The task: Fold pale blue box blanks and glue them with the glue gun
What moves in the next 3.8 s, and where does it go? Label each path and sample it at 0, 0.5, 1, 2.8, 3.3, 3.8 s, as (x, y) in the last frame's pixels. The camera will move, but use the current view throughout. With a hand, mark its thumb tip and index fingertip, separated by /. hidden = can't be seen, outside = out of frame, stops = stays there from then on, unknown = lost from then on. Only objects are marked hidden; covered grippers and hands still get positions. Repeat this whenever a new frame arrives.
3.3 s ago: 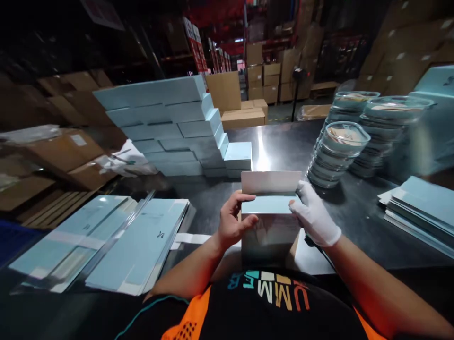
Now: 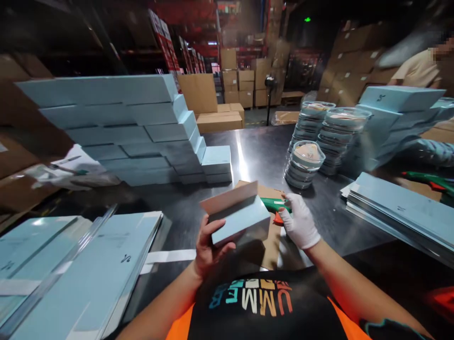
green glue gun: (275, 206) (294, 191) (267, 221) (283, 210) stops
pale blue box: (238, 219) (238, 216) (248, 212) (241, 231) (240, 177) (214, 147)
left hand: (233, 245)/(222, 223) (230, 227)/(222, 211) (246, 227)/(237, 211) (236, 237)/(240, 230) (176, 216)/(180, 211) (189, 218)/(191, 215)
right hand: (276, 208)/(278, 198) (289, 212)/(296, 200) (261, 237)/(262, 236) (258, 230)/(248, 226) (245, 174)/(248, 177) (232, 142)/(230, 150)

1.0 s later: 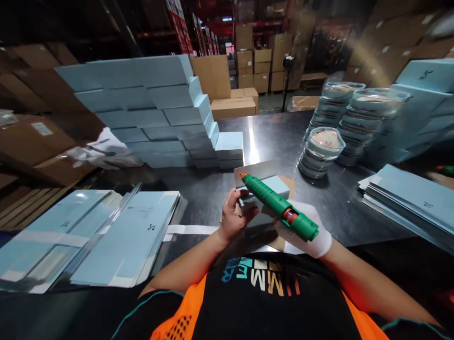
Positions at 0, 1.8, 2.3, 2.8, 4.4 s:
green glue gun: (278, 206) (294, 199) stops
pale blue box: (260, 196) (251, 212) (252, 163) (227, 133) (227, 133)
left hand: (257, 209)/(249, 194) (247, 217)/(251, 211) (193, 195)/(196, 192) (204, 198)/(206, 197) unknown
right hand: (271, 219)/(273, 218) (268, 213)/(259, 209) (258, 160)/(261, 164) (246, 127)/(243, 137) unknown

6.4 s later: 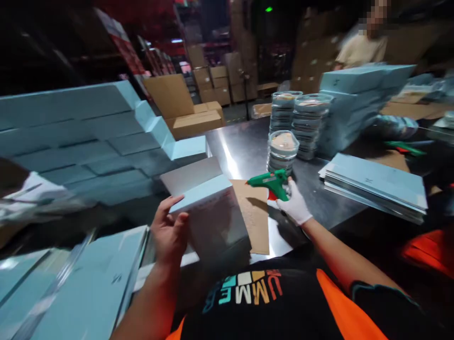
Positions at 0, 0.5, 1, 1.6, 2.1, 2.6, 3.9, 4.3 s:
green glue gun: (272, 182) (269, 184) (266, 186) (259, 196) stops
pale blue box: (209, 215) (227, 206) (222, 207) (228, 212) (224, 222) (168, 132) (225, 204) (220, 211)
left hand: (188, 209)/(181, 196) (221, 207)/(208, 192) (205, 204)/(195, 192) (215, 215)/(208, 202) (213, 222)/(216, 214) (163, 186)/(115, 162) (227, 237)/(212, 220) (210, 220)/(208, 213)

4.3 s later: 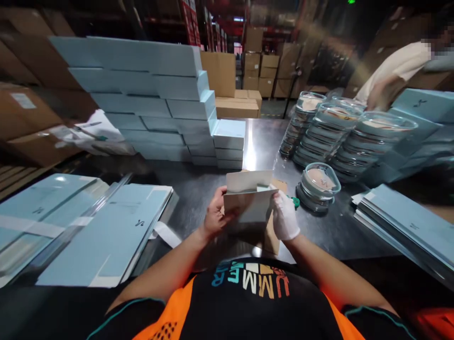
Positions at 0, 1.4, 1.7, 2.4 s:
green glue gun: (295, 202) (301, 203) (265, 205) hidden
left hand: (237, 207)/(235, 200) (240, 205)/(236, 193) (246, 208)/(240, 197) (234, 201)/(230, 191)
right hand: (270, 190)/(263, 191) (289, 214)/(288, 209) (261, 222)/(261, 216) unknown

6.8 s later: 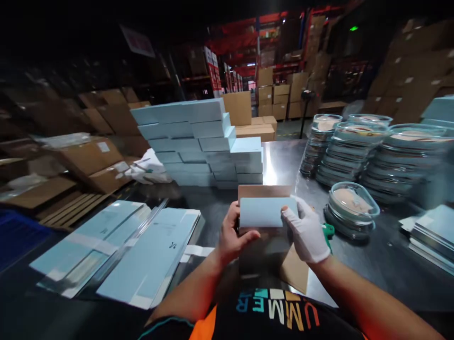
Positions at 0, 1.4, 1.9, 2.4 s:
green glue gun: (327, 231) (293, 224) (309, 220) (320, 258)
pale blue box: (265, 227) (271, 225) (267, 224) (274, 225)
left hand: (256, 233)/(247, 208) (270, 225)/(256, 207) (255, 215)/(244, 201) (268, 225)/(257, 210)
right hand: (279, 205)/(280, 199) (282, 236)/(286, 229) (307, 211)/(303, 225) (285, 207)/(284, 196)

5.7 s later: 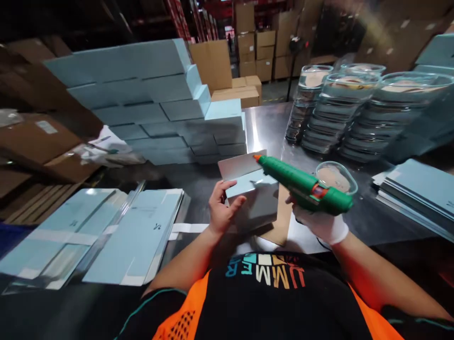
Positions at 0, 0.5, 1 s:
green glue gun: (302, 185) (297, 179) (291, 193)
right hand: (292, 197)/(284, 191) (285, 194)/(290, 196) (293, 178)/(290, 179)

